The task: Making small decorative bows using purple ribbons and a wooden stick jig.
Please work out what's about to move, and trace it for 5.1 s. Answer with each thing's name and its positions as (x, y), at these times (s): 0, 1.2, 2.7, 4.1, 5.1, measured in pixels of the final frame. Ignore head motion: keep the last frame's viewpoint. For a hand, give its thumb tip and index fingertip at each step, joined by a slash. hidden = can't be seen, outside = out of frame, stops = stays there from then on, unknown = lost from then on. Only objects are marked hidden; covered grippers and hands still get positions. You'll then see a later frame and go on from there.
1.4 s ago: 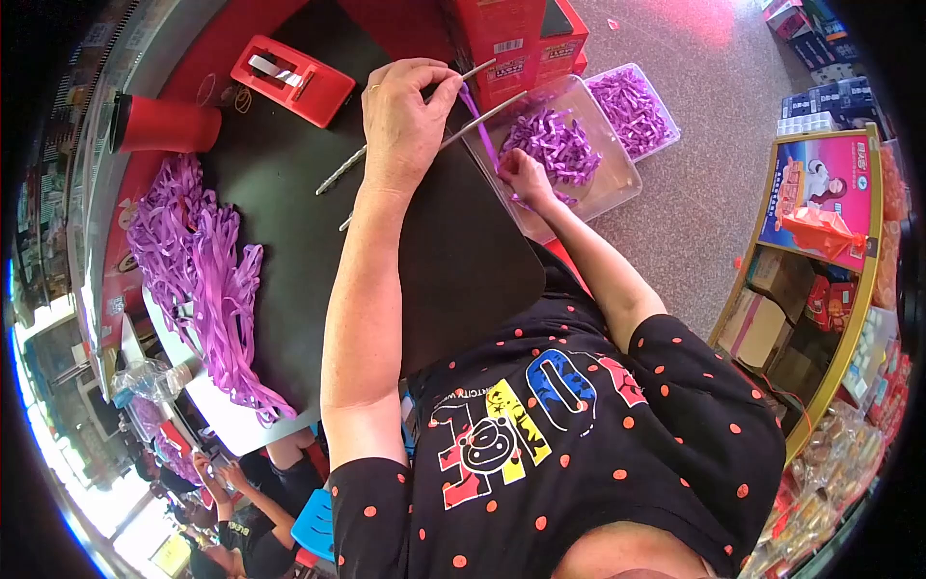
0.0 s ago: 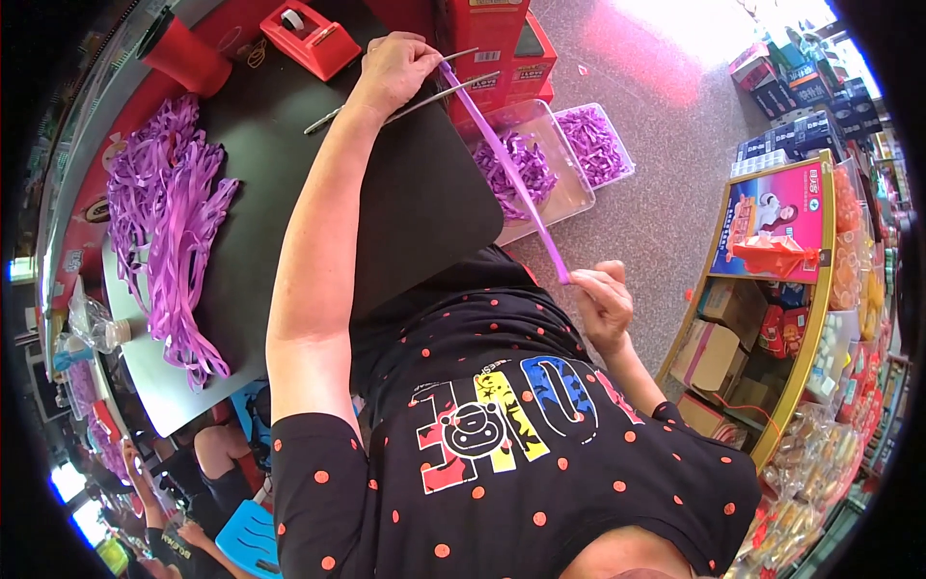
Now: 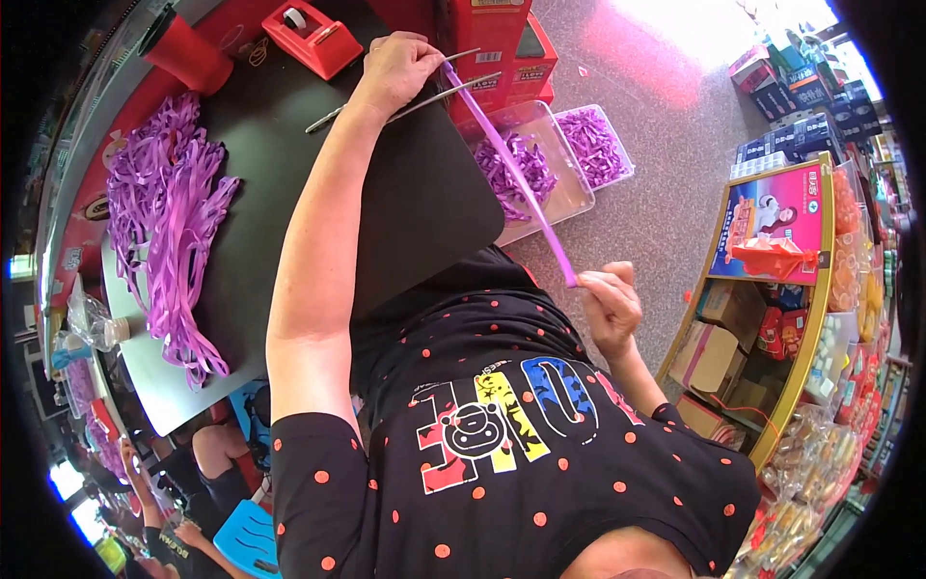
purple ribbon: (509, 166) (475, 103) (447, 60) (458, 80) (463, 80)
left hand: (436, 59)/(437, 57) (441, 81)/(445, 67) (439, 81)/(411, 17) (478, 95)/(521, 107) (440, 94)/(492, 98)
right hand: (577, 289)/(578, 275) (437, 66)/(425, 67) outside/(447, 1) (507, 80)/(494, 86) (365, 2)/(362, 7)

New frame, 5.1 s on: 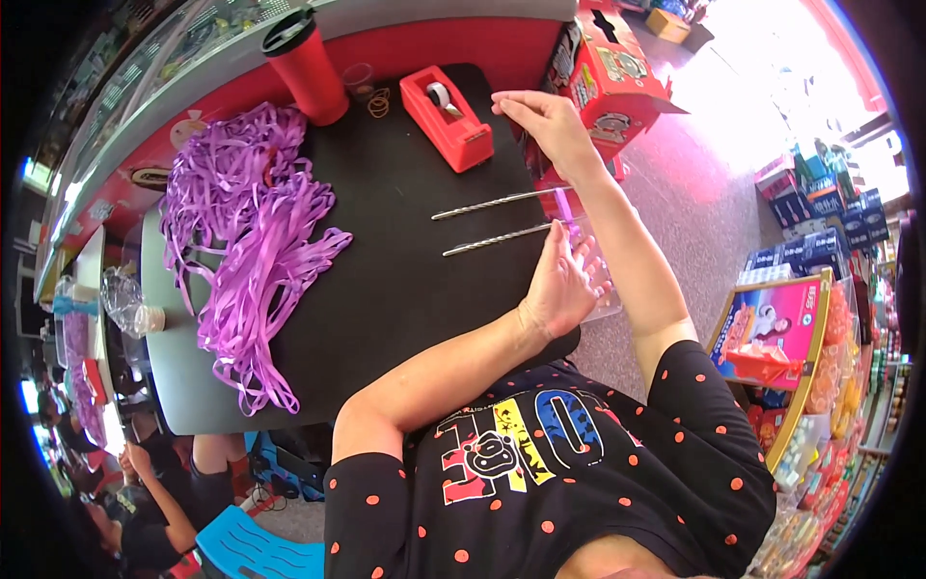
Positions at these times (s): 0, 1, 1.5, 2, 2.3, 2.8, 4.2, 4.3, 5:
piece of clear tape: hidden (468, 115) (483, 135) (583, 228) (590, 248) (599, 254) (564, 203) (563, 205) (561, 211)
right hand: (505, 106)/(495, 105) (484, 116)/(486, 125) (486, 137)/(493, 142) (593, 229)/(584, 226) (603, 253)/(595, 248) (608, 257)/(608, 257) (569, 200)/(556, 203) stops

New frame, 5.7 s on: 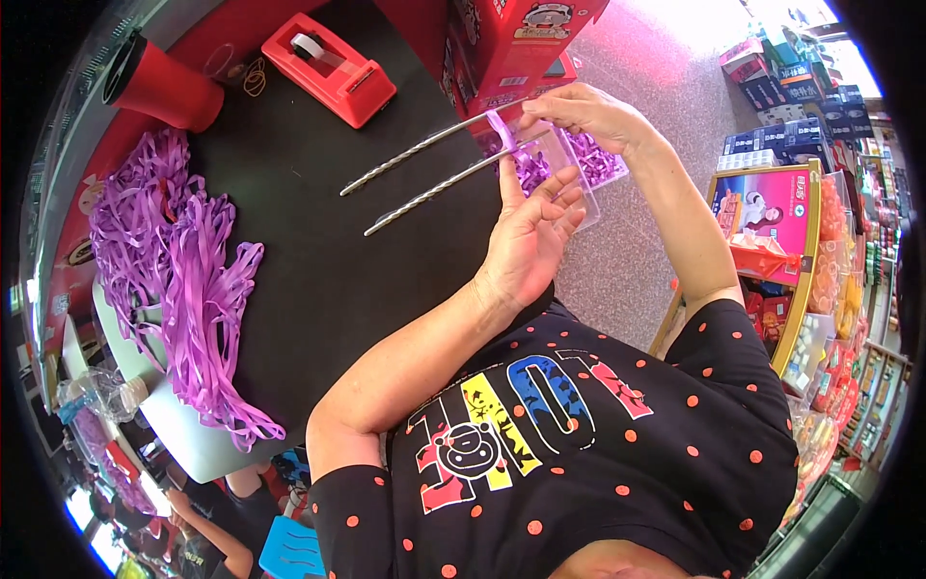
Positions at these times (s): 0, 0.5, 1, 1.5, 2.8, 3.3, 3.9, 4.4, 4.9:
purple ribbon: (502, 132) (501, 135) (502, 133) (506, 143) (562, 96) hidden hidden hidden hidden
purple ribbon: hidden hidden hidden hidden hidden (243, 315) (391, 343) (474, 292) (637, 203)
piece of clear tape: (514, 123) (499, 135) (502, 135) hidden hidden hidden hidden hidden hidden
left hand: (561, 209)/(511, 151) (555, 212)/(514, 151) (556, 210)/(515, 156) (557, 207)/(512, 153) (246, 345)/(237, 339) (280, 327)/(267, 328) (565, 338)/(564, 321) (382, 291)/(370, 264) (229, 329)/(217, 296)
right hand: (529, 113)/(520, 122) (496, 138)/(487, 143) (499, 145)/(496, 152) (521, 135)/(496, 135) (560, 91)/(550, 87) (587, 151)/(579, 139) (651, 176)/(606, 133) (625, 275)/(616, 262) (657, 167)/(641, 147)

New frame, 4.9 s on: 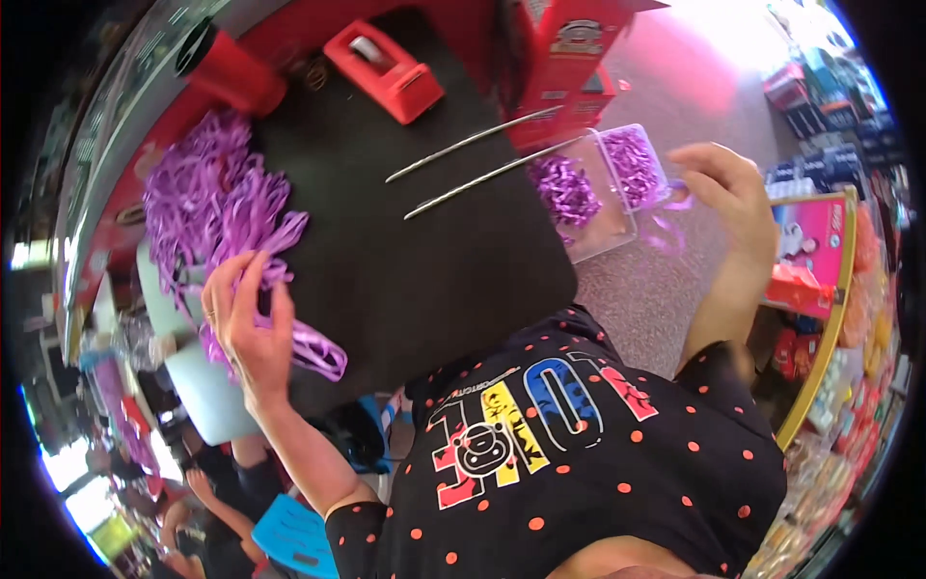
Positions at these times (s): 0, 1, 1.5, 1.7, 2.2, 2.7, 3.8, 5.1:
purple ribbon: (668, 210) (601, 117) (523, 128) (521, 132) (528, 136) (529, 141) (549, 160) (567, 227)
left hand: (270, 280)/(266, 245) (606, 106)/(596, 100) (520, 113)/(513, 108) (519, 100)/(518, 88) (526, 121)/(519, 118) (527, 122)/(520, 118) (540, 118)/(533, 116) (525, 114)/(515, 112)
right hand: (689, 176)/(674, 157) (613, 135)/(605, 132) (527, 138)/(520, 141) (528, 137)/(520, 140) (538, 139)/(529, 140) (527, 138)/(518, 128) (544, 228)/(543, 224) (598, 341)/(605, 321)

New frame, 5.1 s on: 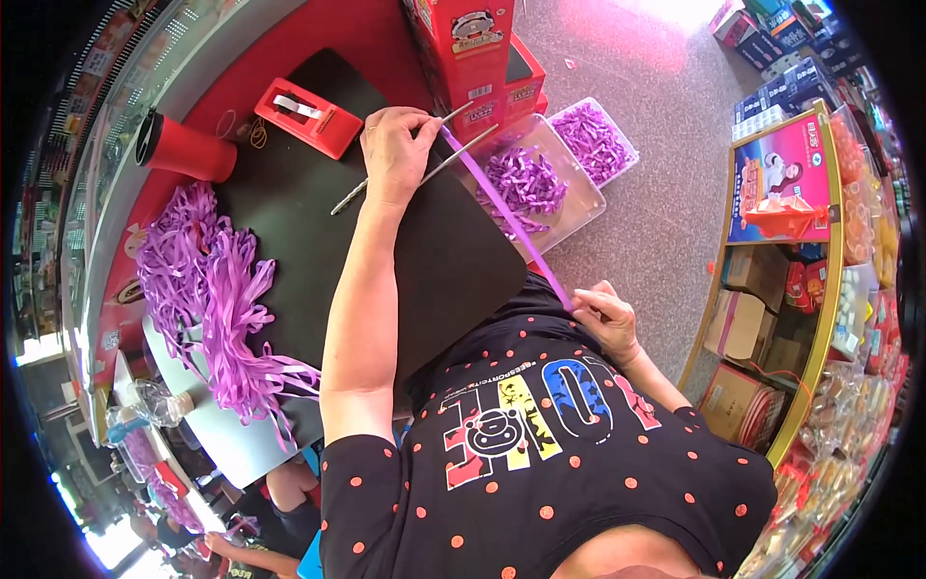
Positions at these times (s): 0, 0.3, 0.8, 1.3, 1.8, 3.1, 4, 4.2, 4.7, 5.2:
purple ribbon: (506, 214) (521, 211) (398, 73) (462, 138) (476, 162) (437, 113) (456, 146) (453, 134) stops
left hand: (437, 122)/(429, 122) (437, 120)/(431, 120) (440, 124)/(436, 123) (433, 138)/(433, 124) (434, 139)/(435, 127) (436, 137)/(412, 100) (431, 116)/(425, 100) (494, 172)/(506, 163) (474, 152)/(494, 132) (470, 152)/(494, 141)
right hand: (574, 316)/(575, 295) (609, 316)/(612, 302) outside (399, 54)/(389, 55) (534, 195)/(519, 188) (445, 19)/(414, 30) (500, 150)/(485, 153) (490, 135)/(485, 136) (483, 117)/(481, 120) (343, 79)/(347, 75)

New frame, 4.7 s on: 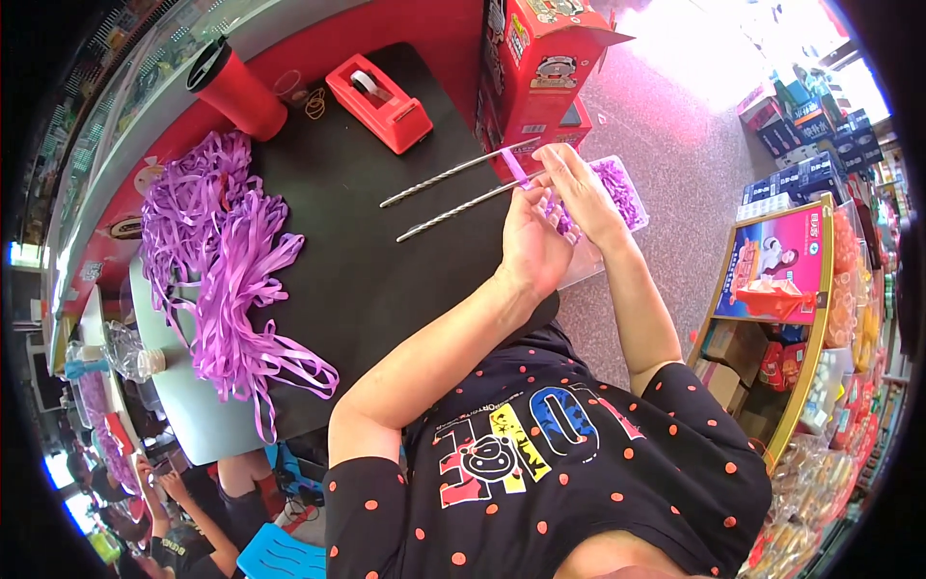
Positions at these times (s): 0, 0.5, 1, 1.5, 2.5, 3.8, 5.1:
piece of clear tape: hidden hidden (388, 89) (410, 96) (517, 156) (518, 168) (516, 174)
left hand: (535, 187)/(554, 173) (531, 186)/(544, 181) (541, 182)/(545, 174) (542, 180)/(546, 173) (551, 190)/(548, 178) (566, 208)/(528, 181) (564, 224)/(530, 191)
right hand: (548, 156)/(540, 158) (434, 80)/(434, 77) (395, 89)/(410, 96) (419, 94)/(426, 100) (512, 127)/(519, 148) (528, 164)/(529, 166) (522, 173)/(492, 171)

